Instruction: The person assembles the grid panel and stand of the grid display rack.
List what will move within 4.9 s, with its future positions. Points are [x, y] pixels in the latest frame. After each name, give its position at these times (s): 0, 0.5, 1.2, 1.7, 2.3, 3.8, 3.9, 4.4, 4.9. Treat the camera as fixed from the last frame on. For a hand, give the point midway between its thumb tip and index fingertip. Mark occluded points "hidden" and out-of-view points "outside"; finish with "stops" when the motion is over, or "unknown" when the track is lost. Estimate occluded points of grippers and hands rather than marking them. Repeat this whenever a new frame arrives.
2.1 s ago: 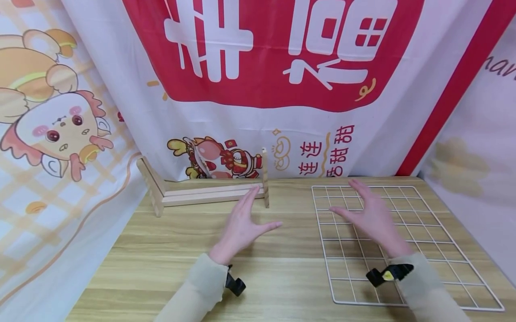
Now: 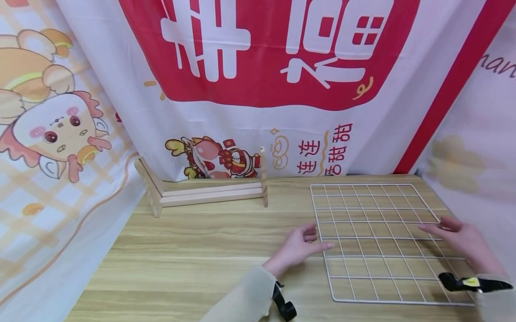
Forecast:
white wire grid panel: [386, 229] [387, 230] [384, 230] [370, 230] [374, 226] [372, 202] [373, 201] [373, 193] [374, 191]
left hand: [319, 233] [319, 232] [314, 228] [305, 224] [303, 220] [297, 197] [297, 195] [293, 191] [292, 192]
right hand: [429, 220] [434, 223] [433, 223] [426, 226] [429, 231] [436, 203] [434, 201] [440, 193] [444, 191]

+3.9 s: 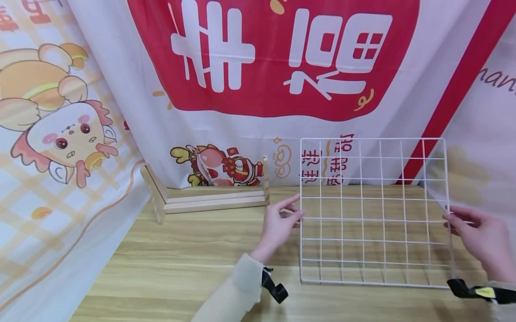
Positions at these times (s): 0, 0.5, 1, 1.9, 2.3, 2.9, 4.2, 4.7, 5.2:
left hand: [298, 203] [295, 198] [294, 199] [293, 203] [293, 204] [293, 204] [288, 205] [255, 207] [220, 202]
right hand: [436, 211] [441, 203] [446, 201] [452, 189] [426, 184] [412, 180] stops

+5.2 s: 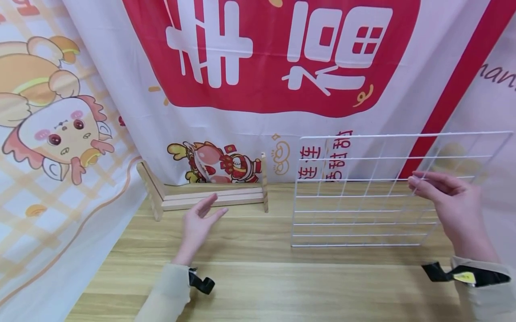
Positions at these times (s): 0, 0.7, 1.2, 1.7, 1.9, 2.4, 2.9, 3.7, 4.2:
wooden rack stand: [211, 198] [211, 198] [211, 198] [211, 198] [211, 198] [213, 196] [219, 200] [231, 203] [254, 209]
left hand: [218, 200] [163, 198] [142, 186] [142, 172] [145, 171] [150, 168] [150, 173] [162, 171] [187, 174]

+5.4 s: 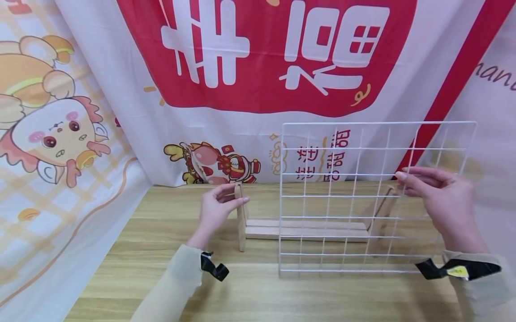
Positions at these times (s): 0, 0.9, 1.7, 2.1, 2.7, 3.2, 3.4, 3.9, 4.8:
white wire grid panel: [366, 203] [340, 177] [326, 142] [321, 122] [317, 112] [320, 112] [321, 113] [321, 115] [324, 121]
right hand: [399, 172] [376, 139] [357, 92] [352, 75] [355, 64] [359, 64] [360, 64] [362, 68] [370, 76]

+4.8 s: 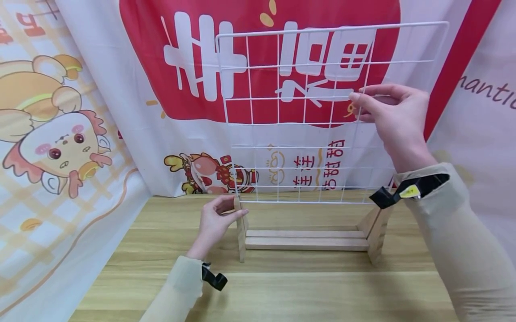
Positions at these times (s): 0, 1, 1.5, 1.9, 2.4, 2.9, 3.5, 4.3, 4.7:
white wire grid panel: [316, 131] [299, 143] [296, 150] [295, 153] [295, 157] [296, 158] [296, 159] [297, 162] [297, 164]
wooden rack stand: [306, 240] [292, 238] stops
left hand: [238, 204] [224, 202] [224, 201] [206, 164] [211, 148] [210, 149] [209, 150] [210, 154] [211, 155]
right hand: [356, 89] [340, 104] [335, 111] [332, 115] [335, 120] [357, 123] [400, 136] [384, 145] [383, 147]

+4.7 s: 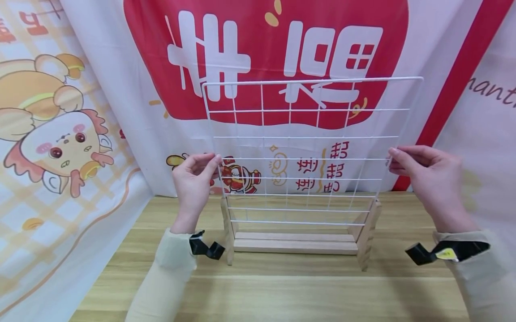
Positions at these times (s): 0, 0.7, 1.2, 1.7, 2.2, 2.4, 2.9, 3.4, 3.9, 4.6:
white wire grid panel: [302, 165] [302, 169] [301, 173] [300, 176] [301, 178] [301, 180] [300, 183] stops
left hand: [213, 156] [213, 158] [214, 162] [215, 166] [215, 169] [216, 170] [216, 174] [216, 166] [214, 160] [214, 162]
right hand: [391, 149] [390, 153] [388, 156] [386, 159] [384, 163] [383, 164] [382, 169] [381, 171] [382, 169] [383, 160]

